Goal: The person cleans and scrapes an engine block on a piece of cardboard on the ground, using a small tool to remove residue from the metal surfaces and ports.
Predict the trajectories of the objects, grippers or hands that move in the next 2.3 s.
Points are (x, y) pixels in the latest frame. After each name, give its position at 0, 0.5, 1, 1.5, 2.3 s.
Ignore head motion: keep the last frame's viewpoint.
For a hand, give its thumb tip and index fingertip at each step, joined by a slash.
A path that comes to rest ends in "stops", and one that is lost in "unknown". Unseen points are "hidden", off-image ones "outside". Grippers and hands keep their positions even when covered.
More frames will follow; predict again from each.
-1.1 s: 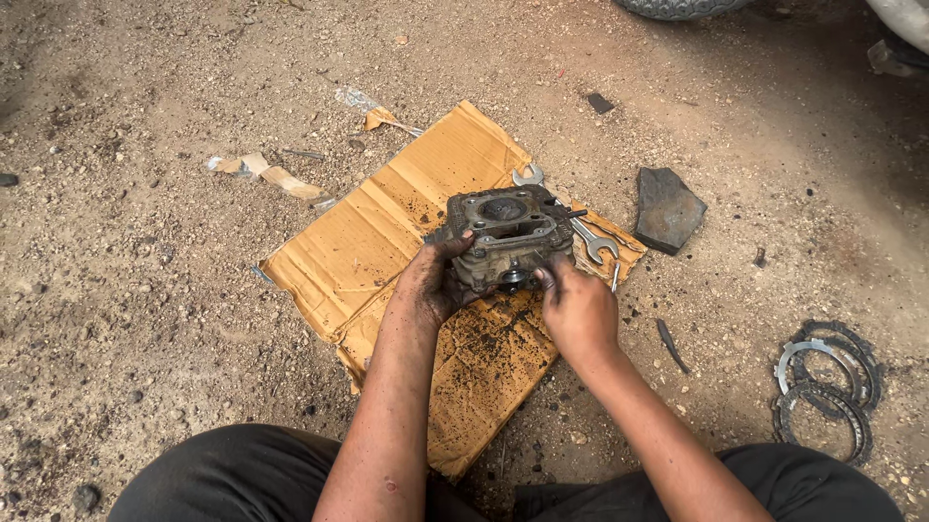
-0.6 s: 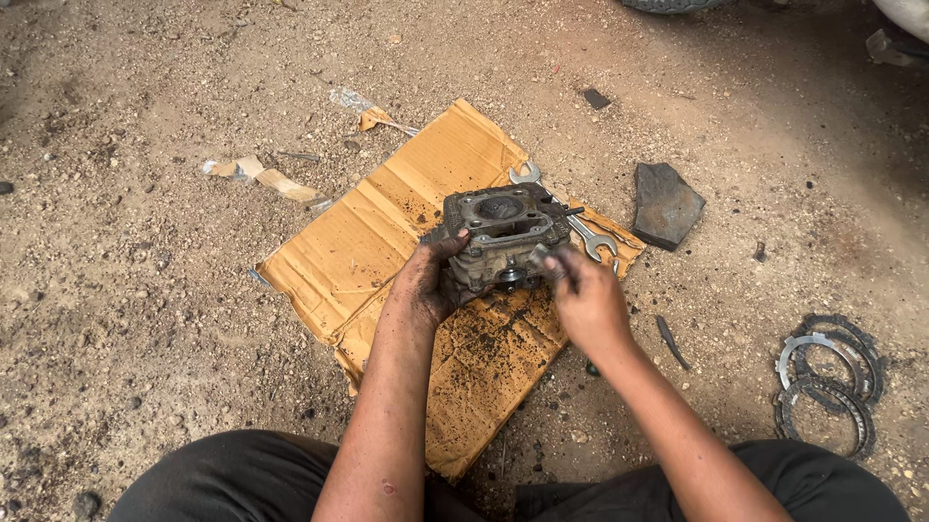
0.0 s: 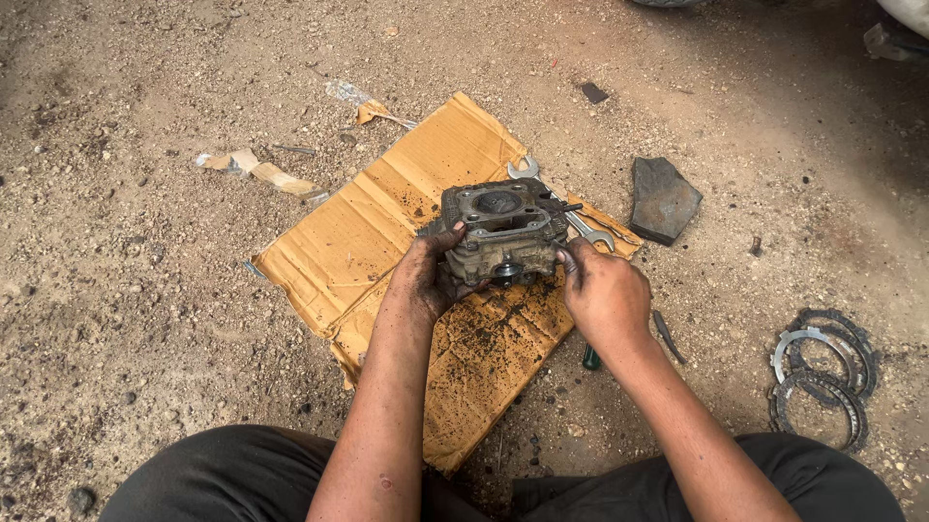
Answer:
left hand: (460, 228)/(473, 231) (465, 224)/(478, 231) (465, 229)/(480, 233) (469, 225)/(481, 233) (490, 236)/(494, 240)
right hand: (568, 264)/(566, 257) (566, 266)/(563, 242) (557, 257)/(556, 246) (557, 262)/(555, 245) (557, 282)/(553, 255)

